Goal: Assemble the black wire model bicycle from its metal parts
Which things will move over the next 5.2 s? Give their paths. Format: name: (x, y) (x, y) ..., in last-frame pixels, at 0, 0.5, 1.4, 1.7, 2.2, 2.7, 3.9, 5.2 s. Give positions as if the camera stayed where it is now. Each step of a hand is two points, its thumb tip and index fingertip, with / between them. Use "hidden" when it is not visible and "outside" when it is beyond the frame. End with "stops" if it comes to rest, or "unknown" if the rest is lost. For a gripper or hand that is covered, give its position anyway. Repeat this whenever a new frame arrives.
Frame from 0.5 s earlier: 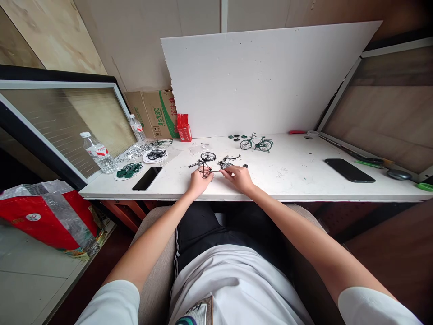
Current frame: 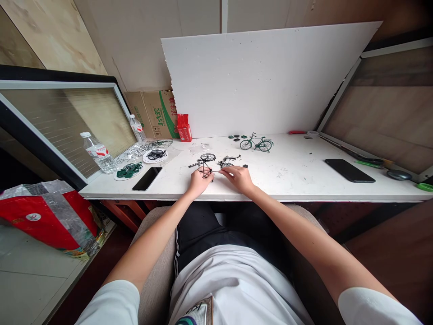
right hand: (221, 172)/(220, 172) (223, 173)/(218, 174) (220, 174)/(220, 173) (221, 174)/(218, 172) (220, 174)/(222, 177) (220, 173)/(227, 179) (220, 172)/(225, 178) (221, 173)/(222, 172)

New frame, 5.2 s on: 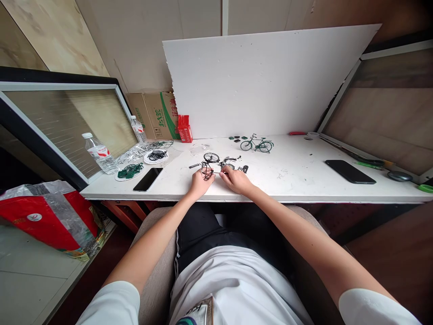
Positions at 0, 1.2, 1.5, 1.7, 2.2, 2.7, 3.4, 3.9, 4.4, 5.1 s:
right hand: (221, 174)/(222, 173) (221, 175)/(221, 173) (221, 175)/(221, 175) (221, 175)/(222, 178) (221, 174)/(224, 179) (221, 176)/(222, 179) (220, 176)/(223, 178) (220, 176)/(222, 179) stops

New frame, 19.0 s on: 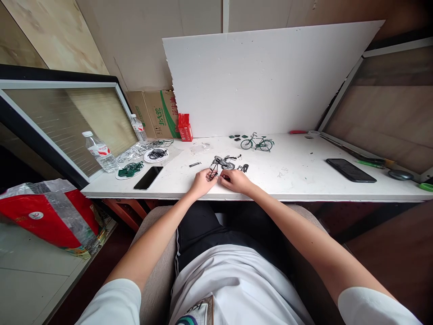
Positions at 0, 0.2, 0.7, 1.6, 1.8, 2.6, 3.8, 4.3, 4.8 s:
black wire model bicycle: (216, 166) (216, 166) (216, 166) (216, 166) (215, 166) (215, 165) (209, 164) stops
left hand: (218, 177)/(217, 174) (218, 177)/(217, 174) (218, 177)/(217, 174) (218, 177)/(217, 174) (218, 177)/(217, 174) (216, 176)/(216, 171) (214, 174)/(213, 169) stops
right hand: (221, 179)/(222, 181) (220, 179)/(222, 180) (221, 178)/(222, 180) (221, 178)/(222, 179) (221, 177)/(221, 177) (222, 177)/(221, 177) (226, 170)/(221, 168) stops

